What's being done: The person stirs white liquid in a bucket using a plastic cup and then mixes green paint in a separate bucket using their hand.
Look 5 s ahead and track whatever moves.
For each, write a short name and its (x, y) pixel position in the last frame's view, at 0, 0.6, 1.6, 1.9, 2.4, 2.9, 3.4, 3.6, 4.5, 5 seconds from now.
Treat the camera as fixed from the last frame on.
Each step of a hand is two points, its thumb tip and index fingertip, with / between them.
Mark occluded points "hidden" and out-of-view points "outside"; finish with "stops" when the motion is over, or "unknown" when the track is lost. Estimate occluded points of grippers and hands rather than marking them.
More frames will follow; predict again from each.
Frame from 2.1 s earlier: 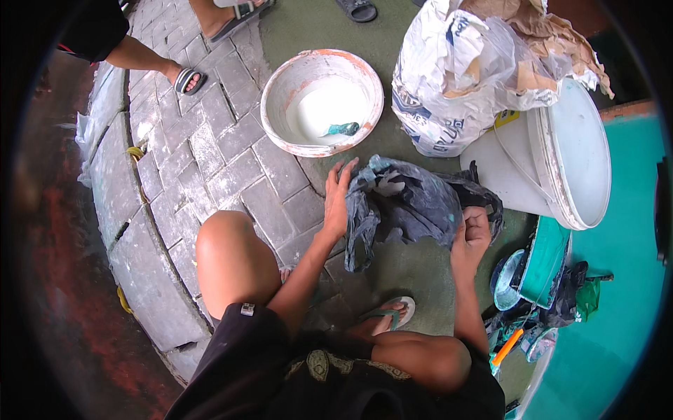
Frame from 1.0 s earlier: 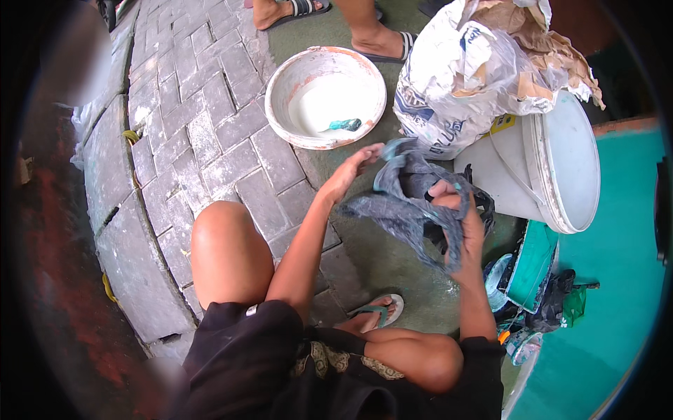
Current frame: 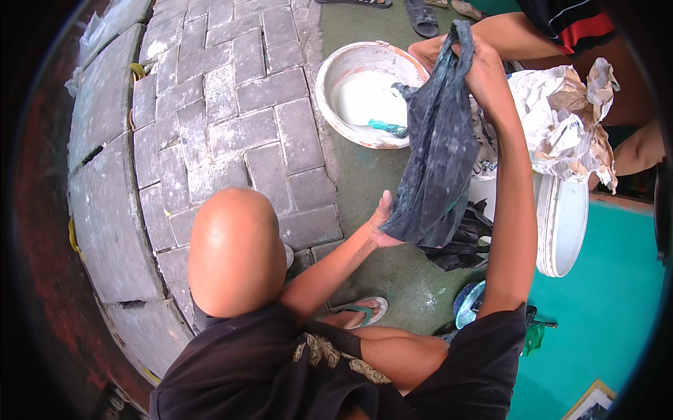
paint-stained dark grey plastic bag: (439, 152) (433, 149) (420, 113) (421, 116) (403, 114) (409, 96) (417, 94) (416, 89) (418, 89) (435, 80)
left hand: (381, 192)/(434, 194) (401, 173)/(464, 177) (409, 124)/(462, 124) (406, 128)/(465, 128) (406, 123)/(459, 117) (406, 97)/(466, 95) (400, 84)/(472, 89) (398, 79)/(462, 86) (405, 70)/(459, 70) (384, 39)/(420, 62)
right hand: (454, 46)/(444, 43) (404, 52)/(417, 54) (418, 31)/(418, 28) (414, 33)/(415, 30) (408, 43)/(422, 32) (492, 142)/(486, 105) (513, 106)/(508, 89) (514, 92)/(505, 79) (515, 82)/(519, 73) (515, 77)/(519, 78)

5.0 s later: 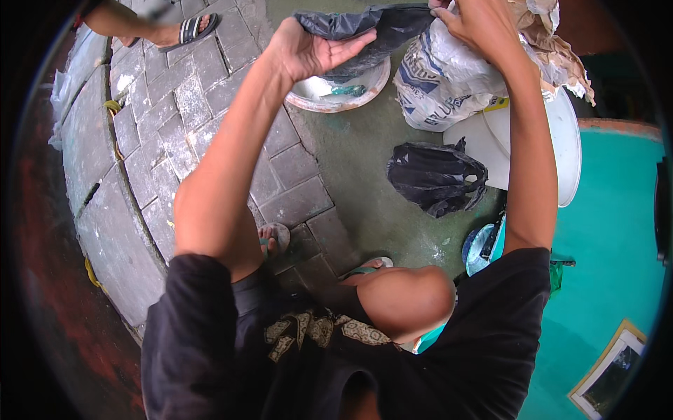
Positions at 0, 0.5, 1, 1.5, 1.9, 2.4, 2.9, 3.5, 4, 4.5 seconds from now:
paint-stained dark grey plastic bag: (368, 34) (362, 40) (360, 32) (351, 38) (345, 41) (363, 21) (358, 32) (349, 35) (348, 46) (340, 35)
left hand: (313, 11)/(354, 21) (297, 0)/(299, 11) outside outside outside (315, 55)/(326, 4) (326, 50)/(324, 28) (332, 53)/(328, 28) (317, 65)/(320, 43) (319, 87)/(324, 43)
right hand: (446, 7)/(451, 7) (442, 7)/(446, 5) (461, 10)/(464, 9) (446, 18)/(458, 10) outside outside (407, 0)/outside (404, 16)/(404, 1) (408, 37)/(400, 21) (371, 43)/(370, 11)

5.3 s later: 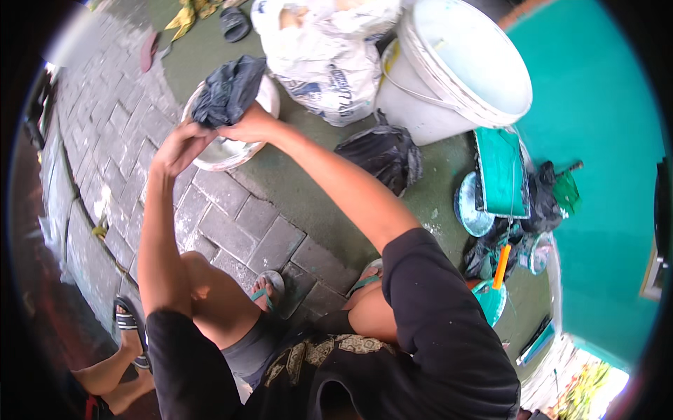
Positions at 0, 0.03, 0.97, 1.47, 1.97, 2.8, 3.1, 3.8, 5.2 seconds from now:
paint-stained dark grey plastic bag: (228, 92) (229, 92) (361, 226) (434, 251) (471, 250) hidden hidden hidden hidden
left hand: (196, 129)/(208, 117) (192, 128)/(206, 118) (363, 222)/(346, 205) (353, 170)/(348, 157) (407, 230)/(410, 220) (255, 131)/(241, 116) (194, 85)/(185, 81) (197, 117)/(201, 117) (192, 121)/(201, 112)
right hand: (213, 135)/(210, 105) (214, 132)/(213, 105) (362, 235)/(359, 215) (432, 264)/(446, 239) (471, 253)/(483, 265) (489, 251)/(491, 259) (480, 253)/(496, 255) (266, 136)/(272, 124) (243, 133)/(245, 126)

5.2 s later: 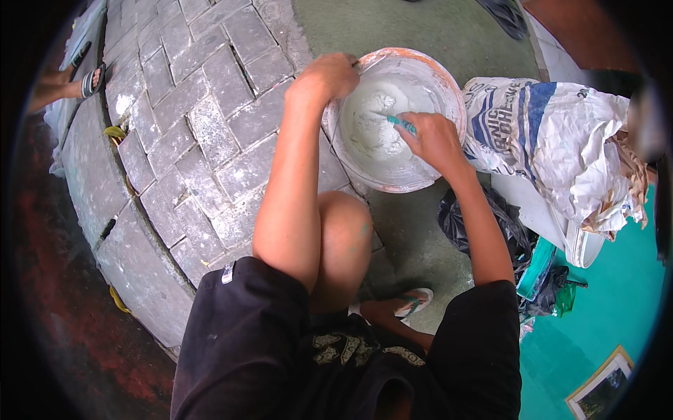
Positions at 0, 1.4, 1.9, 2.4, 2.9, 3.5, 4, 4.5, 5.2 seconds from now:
teal-handled scraper: (401, 124) (400, 130) (409, 154) (413, 116) (404, 150) (423, 133) (412, 117) (398, 150) (402, 102)
left hand: (347, 75)/(355, 67) (360, 76)/(356, 72) (348, 75)/(344, 72) (350, 76)/(350, 71) (346, 75)/(346, 73) (349, 72)/(352, 66) (353, 70)/(353, 64) (340, 71)/(344, 64) (339, 71)/(342, 65)
right hand: (401, 131)/(403, 121) (396, 136)/(403, 131) (406, 155)/(411, 154) (408, 120)/(413, 113) (407, 157)/(402, 144) (422, 137)/(425, 130) (409, 121)/(414, 114) (402, 155)/(402, 143) (403, 108)/(406, 101)

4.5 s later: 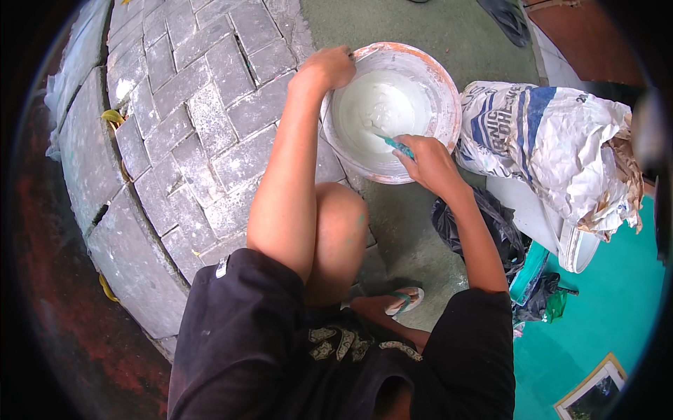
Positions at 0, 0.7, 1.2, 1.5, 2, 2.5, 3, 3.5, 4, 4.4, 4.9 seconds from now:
small white-coated orange bucket: (390, 113) (392, 112) (391, 113) (396, 115) (394, 115) (394, 116) (398, 116) (402, 116) (387, 108) (348, 79) (415, 136)
teal-handled scraper: (396, 145) (404, 98) (397, 127) (415, 114) (387, 132) (398, 145) (416, 135) (409, 123) (420, 141) hidden hidden
left hand: (343, 64)/(347, 58) (342, 64)/(345, 59) (342, 64)/(345, 59) (346, 66)/(349, 60) (345, 69)/(348, 63) (348, 72)/(348, 70) (347, 73)/(347, 79) (351, 72)/(354, 74) (335, 52)/(334, 43) (316, 27)/(319, 22) (317, 27)/(306, 12)
right hand: (400, 151)/(401, 139) (404, 105)/(407, 98) (398, 132)/(402, 125) (415, 120)/(420, 113) (388, 139)/(391, 131) (396, 146)/(401, 140) (411, 137)/(417, 133) (403, 128)/(407, 119) (412, 144)/(422, 139) (377, 109)/(387, 99) (406, 173)/(414, 161)

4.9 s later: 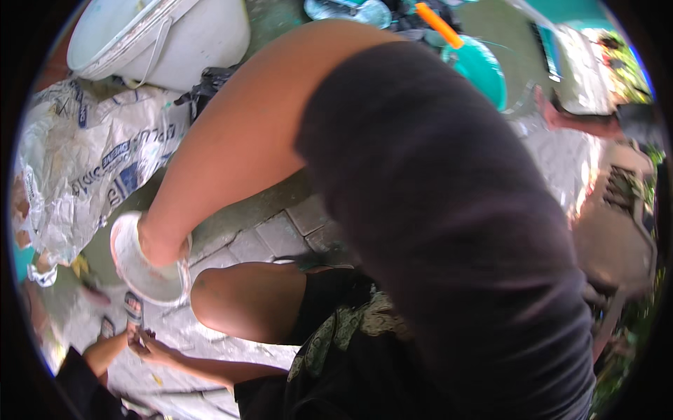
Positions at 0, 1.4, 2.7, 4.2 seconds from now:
teal paint tray: hidden outside (347, 18) (370, 14)
paint roller with orange handle: (426, 13) (452, 8) (474, 2) (474, 2)
left hand: (135, 334)/(132, 335) (315, 16)/(304, 25) (327, 60)/(315, 66) (332, 36)/(325, 27)
right hand: (178, 257)/(171, 247) (462, 24)/(453, 8) (452, 64)/(452, 45) (456, 105)/(455, 105)

